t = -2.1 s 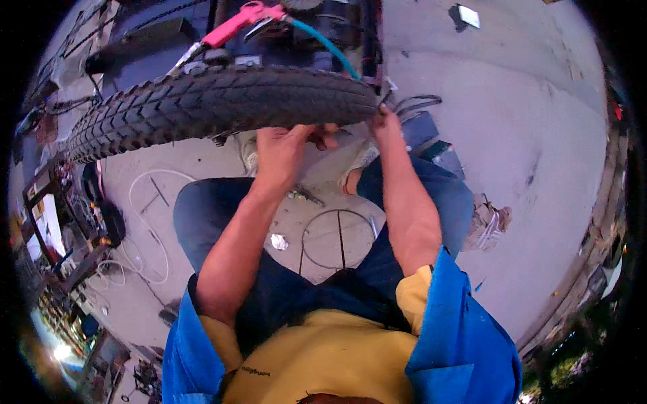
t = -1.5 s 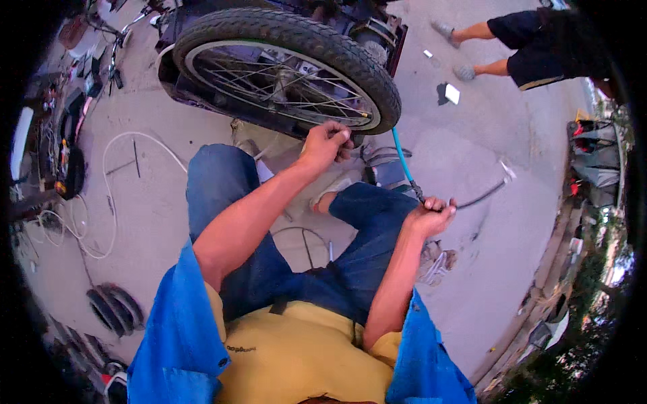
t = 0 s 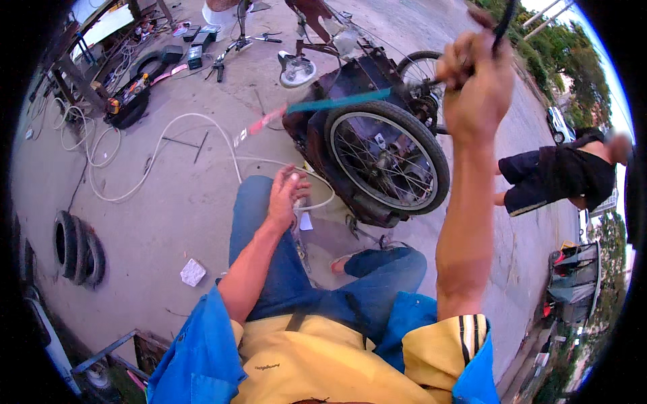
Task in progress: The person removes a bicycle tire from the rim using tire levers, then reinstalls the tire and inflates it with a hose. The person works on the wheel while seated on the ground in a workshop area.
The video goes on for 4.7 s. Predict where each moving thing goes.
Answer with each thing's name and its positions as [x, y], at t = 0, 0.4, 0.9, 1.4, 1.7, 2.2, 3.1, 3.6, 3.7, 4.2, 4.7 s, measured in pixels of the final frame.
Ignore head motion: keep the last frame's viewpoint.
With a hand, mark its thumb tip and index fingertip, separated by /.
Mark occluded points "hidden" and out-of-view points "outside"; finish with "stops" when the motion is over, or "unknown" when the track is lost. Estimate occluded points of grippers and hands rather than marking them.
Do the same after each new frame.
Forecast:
air hose with pink inflator gun and white chuck: [339, 101] [361, 241] [362, 241] [391, 224] [400, 220] [405, 222] [412, 169] [419, 180] [414, 182] [411, 206] [415, 198]
left hand: [294, 176]/[295, 168] [304, 196]/[310, 195] [371, 210]/[377, 208] [414, 187]/[417, 184] [421, 182]/[423, 185] [421, 184]/[422, 189] [425, 166]/[426, 171] [418, 183]/[420, 175] [414, 180]/[422, 176] [418, 180]/[420, 178] [424, 179]/[424, 178]
right hand: [484, 31]/[466, 18] [410, 215]/[391, 210] [362, 252]/[354, 254] [433, 201]/[445, 193] [432, 192]/[441, 181] [433, 191]/[442, 181] [437, 180]/[444, 167] [437, 179]/[445, 164] [436, 180]/[444, 167] [438, 189]/[446, 176] [439, 188]/[446, 182]

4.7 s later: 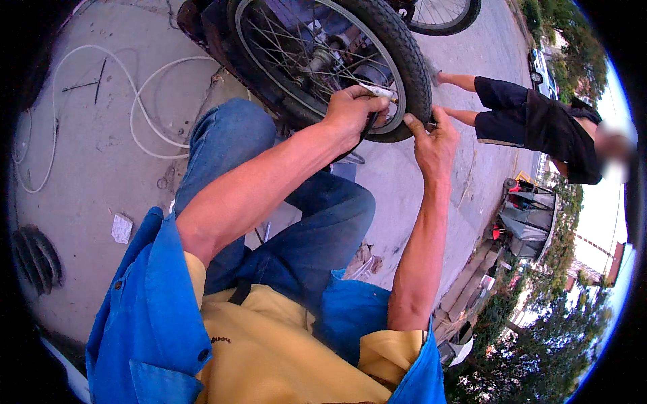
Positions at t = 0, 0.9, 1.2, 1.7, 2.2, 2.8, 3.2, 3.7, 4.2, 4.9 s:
air hose with pink inflator gun and white chuck: [368, 123] [367, 125] [380, 101] [380, 99] [379, 100] [380, 99] [381, 107] [381, 109] [380, 111] [289, 147]
spoked wheel with black tire: [323, 59] [322, 59] [323, 57] [325, 57] [324, 55] [324, 59] [323, 55] [323, 59] [323, 59] [328, 72]
left hand: [385, 98]/[386, 96] [386, 104]/[384, 108] [386, 107]/[380, 109] [379, 109]/[370, 97] [377, 110]/[370, 90] [380, 107]/[368, 97] [383, 112]/[366, 109] [379, 118]/[364, 112] [380, 120]/[366, 111] [254, 134]/[246, 130]
right hand: [407, 117]/[418, 109] [405, 118]/[417, 111] [404, 115]/[417, 109] [405, 115]/[417, 109] [402, 116]/[416, 107] [403, 116]/[416, 104] [402, 122]/[418, 106] [395, 127]/[409, 110] [399, 129]/[414, 115] [405, 98]/[429, 78]

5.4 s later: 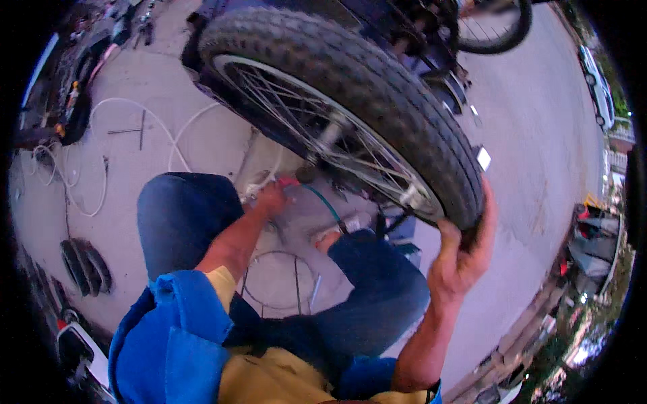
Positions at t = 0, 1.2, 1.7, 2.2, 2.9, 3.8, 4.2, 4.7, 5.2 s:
air hose with pink inflator gun and white chuck: [329, 207] [332, 236] [328, 234] [330, 237] [352, 246] [356, 249] [357, 243] [332, 231] [331, 224]
spoked wheel with black tire: [336, 126] [339, 125] [335, 124] [333, 134] [344, 124] [358, 116] [355, 118] [335, 124] [334, 121]
left hand: [293, 201]/[278, 180] [283, 207]/[279, 200] [281, 205]/[281, 190] [275, 205]/[273, 189] [276, 203]/[277, 192] [275, 201]/[281, 194] [273, 191]/[273, 184] [268, 203]/[271, 194] [273, 200]/[270, 191]
right hand: [449, 217]/[481, 180] [451, 214]/[479, 175] [447, 205]/[478, 168] [429, 191]/[474, 152] [427, 162]/[478, 144] [456, 183]/[481, 149] [456, 199]/[493, 163] [459, 191]/[488, 164] [453, 190]/[484, 158]

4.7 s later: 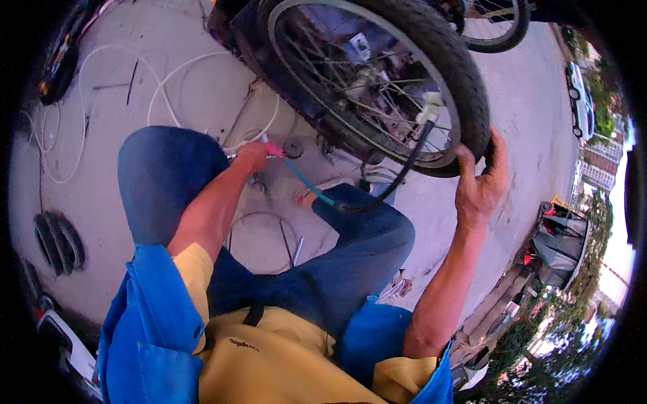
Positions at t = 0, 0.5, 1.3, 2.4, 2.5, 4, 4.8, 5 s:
air hose with pink inflator gun and white chuck: [318, 194] [318, 187] [309, 185] [355, 173] [355, 173] [430, 141] [422, 143] [338, 164]
spoked wheel with black tire: [366, 81] [370, 77] [369, 83] [383, 85] [384, 85] [376, 80] stops
left hand: [259, 161]/[261, 154] [263, 159]/[261, 151] [260, 166]/[258, 153] [338, 94]/[335, 79] [353, 47]/[353, 31] [427, 153]/[429, 133] [425, 153]/[428, 136] [413, 161]/[415, 144]
right hand: [463, 146]/[484, 130] [460, 143]/[483, 123] [456, 150]/[482, 129] [470, 143]/[470, 133] [475, 144]/[468, 135] [445, 164]/[463, 149] stops

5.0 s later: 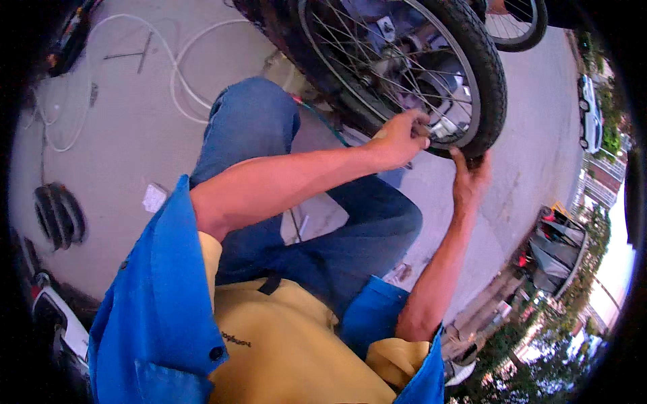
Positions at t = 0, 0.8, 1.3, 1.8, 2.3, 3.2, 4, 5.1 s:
air hose with pink inflator gun and white chuck: [349, 141] [337, 138] [332, 149] [335, 154] [331, 158] [344, 154] [359, 166] [355, 173]
spoked wheel with black tire: [394, 63] [388, 66] [405, 74] [402, 65] [393, 63] [394, 60] [387, 59] [387, 59]
left hand: [424, 143]/[427, 126] [300, 137]/[291, 125] [285, 121]/[273, 105] [280, 120]/[277, 112] [268, 112]/[264, 108] [384, 120]/[381, 119] [432, 133]/[449, 114] [395, 117]/[399, 97]
right hand: [452, 150]/[470, 136] [456, 151]/[475, 140] [462, 160]/[478, 147] [458, 163]/[476, 148] [452, 151]/[476, 136] [448, 144]/[472, 128] [423, 139]/[420, 126] [380, 132]/[383, 122]

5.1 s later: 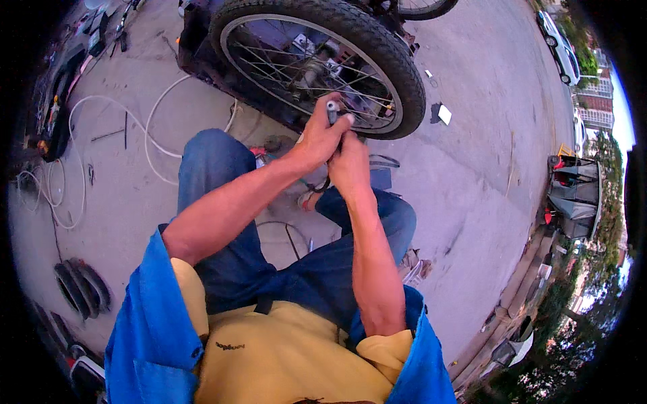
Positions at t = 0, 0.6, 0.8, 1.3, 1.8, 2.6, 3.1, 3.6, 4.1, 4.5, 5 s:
air hose with pink inflator gun and white chuck: [326, 182] [212, 139] [126, 117] [77, 175] [150, 154] [192, 130] stops
spoked wheel with black tire: [315, 71] [320, 69] [318, 69] [326, 67] [327, 65] [341, 66] [320, 67] [309, 63] [313, 68] [318, 67] [319, 70]
left hand: [342, 118]/[341, 98] [135, 55]/[137, 43] unknown
right hand: [333, 136]/[335, 127] [408, 100]/[426, 82] [410, 89]/[425, 71] [413, 72]/[427, 55] [408, 60]/[421, 47] [443, 59]/[462, 45] [417, 65]/[471, 45] [386, 61]/[412, 55] [405, 106]/[412, 93] [402, 114]/[411, 101] [401, 116]/[411, 98]

